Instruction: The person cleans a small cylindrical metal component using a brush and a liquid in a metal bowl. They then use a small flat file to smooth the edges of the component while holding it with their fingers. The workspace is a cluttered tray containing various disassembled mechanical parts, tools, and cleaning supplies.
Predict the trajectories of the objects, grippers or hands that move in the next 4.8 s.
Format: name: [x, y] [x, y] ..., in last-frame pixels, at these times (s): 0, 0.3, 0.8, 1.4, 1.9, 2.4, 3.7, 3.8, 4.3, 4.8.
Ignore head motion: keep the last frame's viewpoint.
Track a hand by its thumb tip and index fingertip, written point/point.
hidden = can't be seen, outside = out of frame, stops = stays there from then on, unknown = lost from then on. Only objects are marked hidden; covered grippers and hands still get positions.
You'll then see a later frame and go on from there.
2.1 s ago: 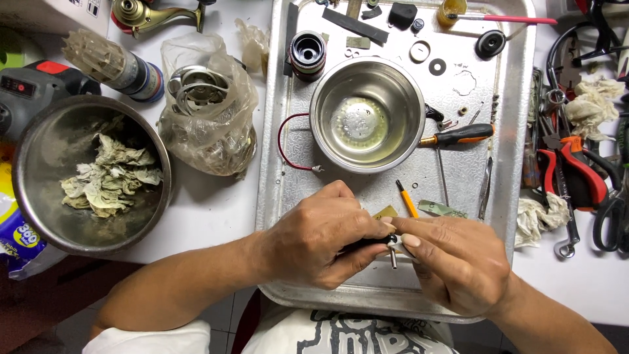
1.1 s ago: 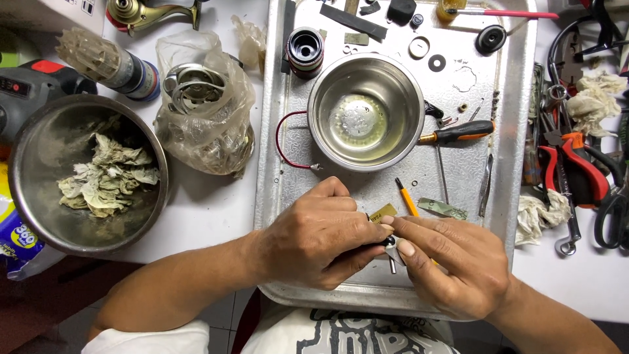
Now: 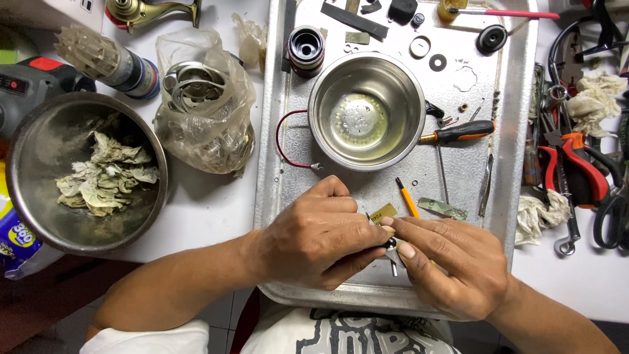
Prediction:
small black component with a metal shaft: [389, 245] [389, 246] [388, 244] [387, 240] [388, 232] stops
small flat file: [394, 255] [394, 256] [393, 254] [418, 240] [415, 225] [407, 222] [400, 231] stops
left hand: [386, 253]/[390, 233] [386, 252]/[389, 234] [384, 251]/[388, 235] [385, 247]/[388, 234] [383, 242]/[390, 224] [386, 238]/[381, 219] stops
right hand: [410, 258]/[410, 249] [409, 256]/[408, 248] [407, 252]/[409, 250] [427, 248]/[425, 234] [420, 230]/[423, 222] [410, 231]/[413, 218] [409, 237]/[404, 222] [408, 238]/[404, 223] [410, 241]/[400, 222] [415, 241]/[406, 225]

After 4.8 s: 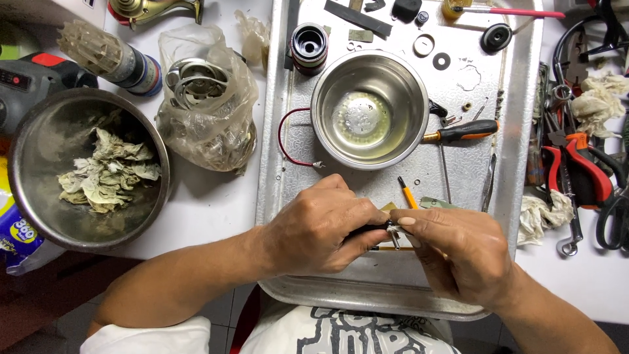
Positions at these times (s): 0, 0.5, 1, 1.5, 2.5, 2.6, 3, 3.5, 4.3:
small black component with a metal shaft: [388, 226] [388, 228] [387, 227] [388, 227] [389, 229] [389, 230] [389, 231] [390, 239] [388, 243]
small flat file: [400, 231] [398, 233] [396, 232] [400, 232] [400, 234] [400, 235] [399, 237] [395, 249] [395, 257]
left hand: [388, 234]/[382, 219] [385, 237]/[383, 223] [386, 235]/[382, 220] [387, 235]/[383, 219] [387, 237]/[383, 225] [387, 237]/[383, 225] [388, 239]/[384, 227] [389, 243]/[386, 234] [386, 250]/[381, 235]
right hand: [417, 240]/[408, 223] [415, 241]/[405, 226] [411, 243]/[402, 225] [414, 238]/[407, 226] [415, 243]/[408, 228] [415, 242]/[407, 228] [415, 246]/[404, 229] [413, 255]/[402, 237] [404, 251]/[415, 251]

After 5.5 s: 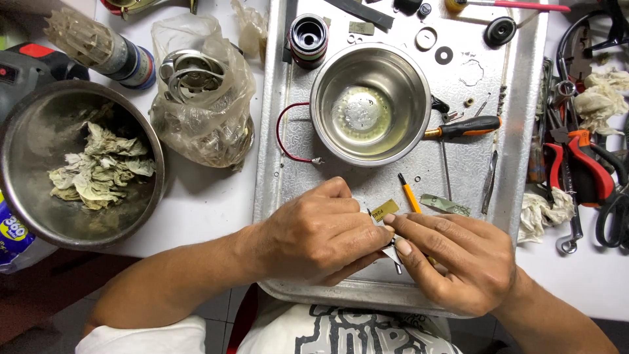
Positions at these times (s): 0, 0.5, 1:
small black component with a metal shaft: [391, 243] [391, 234] [392, 222]
small flat file: [392, 253] [416, 234] [410, 223]
left hand: [389, 245]/[380, 237] [392, 244]/[390, 225] [390, 233]/[391, 216]
right hand: [403, 246]/[412, 250] [424, 248]/[425, 226] [417, 232]/[417, 218]

